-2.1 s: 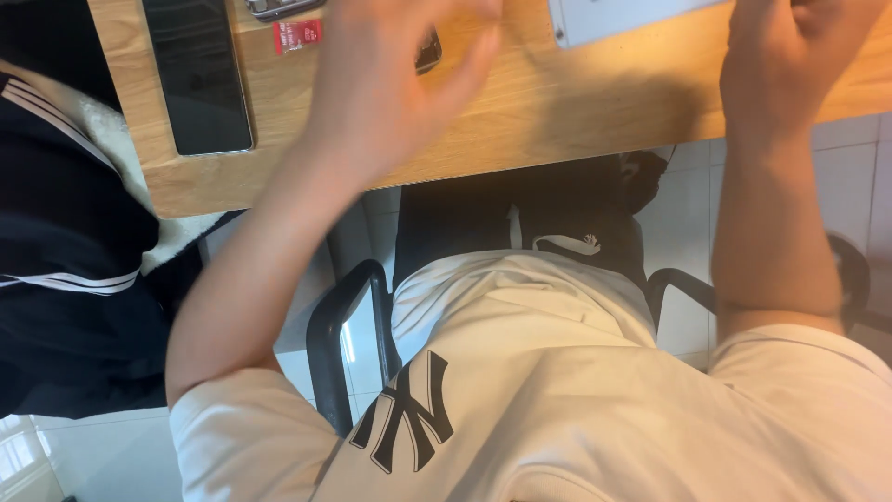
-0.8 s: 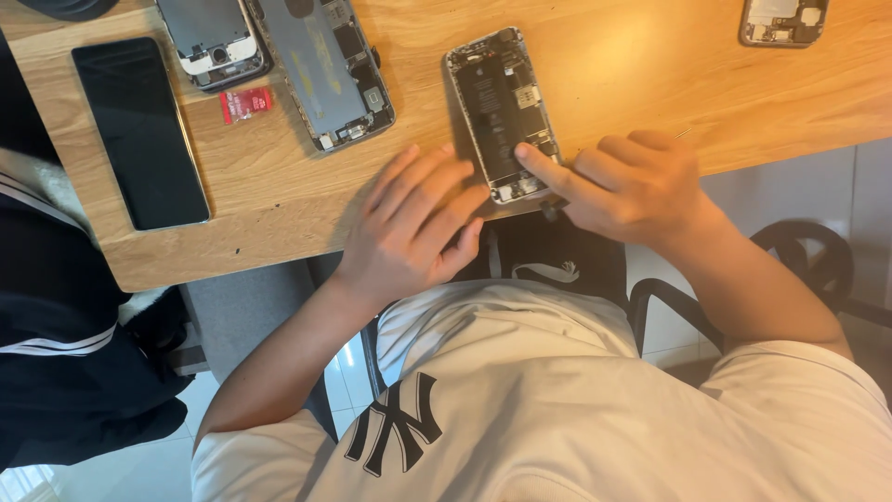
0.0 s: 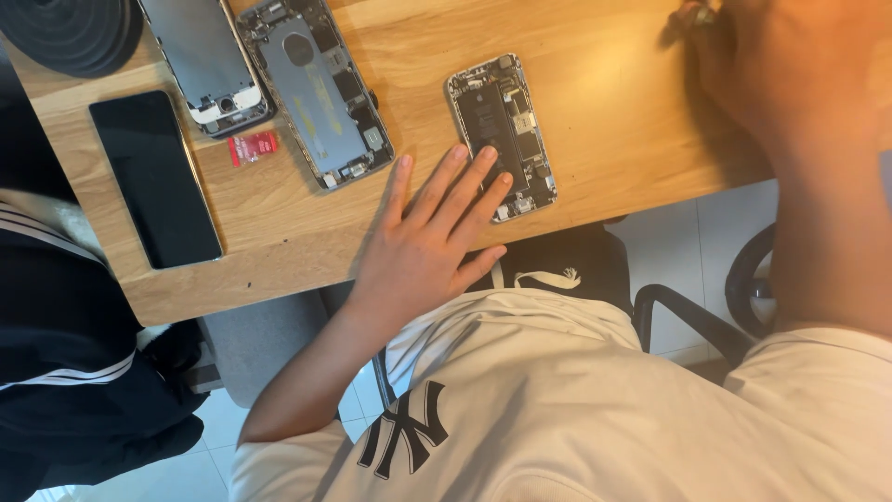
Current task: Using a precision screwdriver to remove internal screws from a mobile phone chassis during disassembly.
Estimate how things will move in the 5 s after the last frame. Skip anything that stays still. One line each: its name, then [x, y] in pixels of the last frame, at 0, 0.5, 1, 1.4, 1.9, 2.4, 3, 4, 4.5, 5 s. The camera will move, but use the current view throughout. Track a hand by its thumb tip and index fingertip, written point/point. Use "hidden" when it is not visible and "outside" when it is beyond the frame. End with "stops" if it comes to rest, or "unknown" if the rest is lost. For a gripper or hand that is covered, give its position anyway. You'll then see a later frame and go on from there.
small opened phone with black battery: [502, 137] [502, 137] [502, 137] [502, 137] [636, 115] [695, 41] [678, 54] [753, 9] [763, 19] [779, 34]
phone chassis with shiny empty battery bay: [817, 26] [840, 12] [728, 15] [680, 38] [680, 38] hidden hidden hidden hidden hidden
black precision screwdriver: [697, 17] [771, 63] [647, 95] [555, 257] [701, 269] [710, 174] [690, 168] hidden hidden hidden
left hand: [510, 246]/[509, 174] [479, 234]/[508, 177] [481, 220]/[510, 184] [491, 231]/[499, 182] [502, 258]/[491, 218] [497, 242]/[490, 219] [172, 255]/[164, 233] [189, 294]/[161, 240] [215, 276]/[185, 235] [409, 171]/[383, 130]
right hand: [716, 19]/[689, 24] [805, 66]/[779, 8] [659, 85]/[646, 33] [526, 271]/[526, 190] [689, 182]/[666, 194] [721, 87]/[702, 105] [680, 129]/[679, 115] [723, 7]/[724, 49] unknown

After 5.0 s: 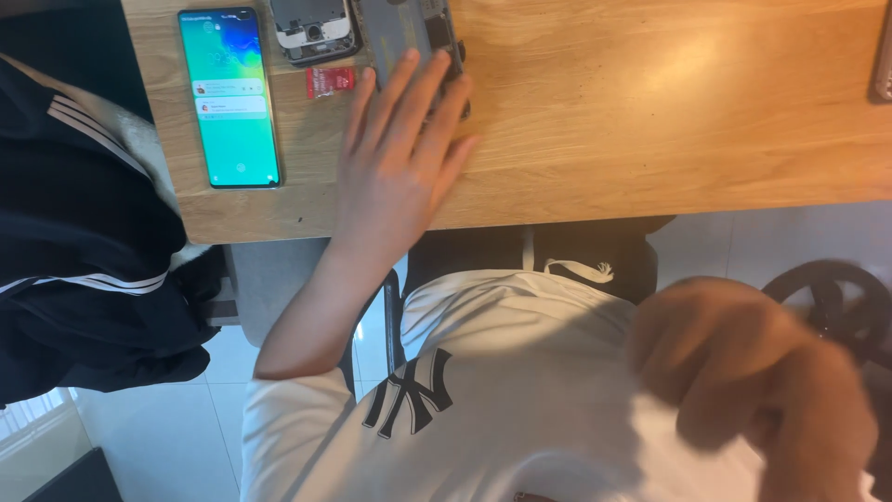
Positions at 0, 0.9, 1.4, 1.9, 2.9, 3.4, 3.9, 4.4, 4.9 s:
large grey phone chassis with yellow glue marks: [410, 35] [408, 23] [532, 53] [598, 77] [589, 76] [586, 68] [587, 90] stops
black precision screwdriver: hidden hidden [557, 294] [564, 268] [647, 295] [773, 283] [689, 138] outside outside
left hand: [476, 130]/[464, 81] [418, 103]/[447, 97] [558, 150]/[578, 133] [609, 155]/[640, 154] [618, 164]/[602, 167] [599, 142]/[603, 113] unknown
right hand: [840, 497]/[790, 490] outside/[833, 474] [547, 311]/[560, 312] [563, 277]/[584, 286] [616, 311]/[605, 311] [777, 274]/[821, 279] [809, 56]/[785, 72] outside outside/[605, 36]

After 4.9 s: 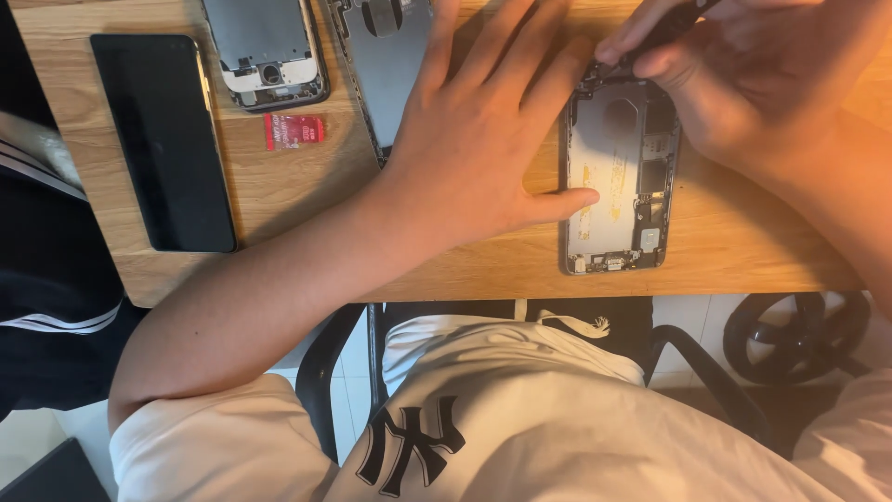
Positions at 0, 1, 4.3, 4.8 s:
black precision screwdriver: [666, 31] [686, 60] hidden hidden
left hand: [584, 197]/[575, 45] [589, 195]/[576, 56] [587, 101]/[589, 97] [598, 105]/[605, 92]
right hand: [651, 42]/[638, 85] [631, 109]/[758, 49] unknown

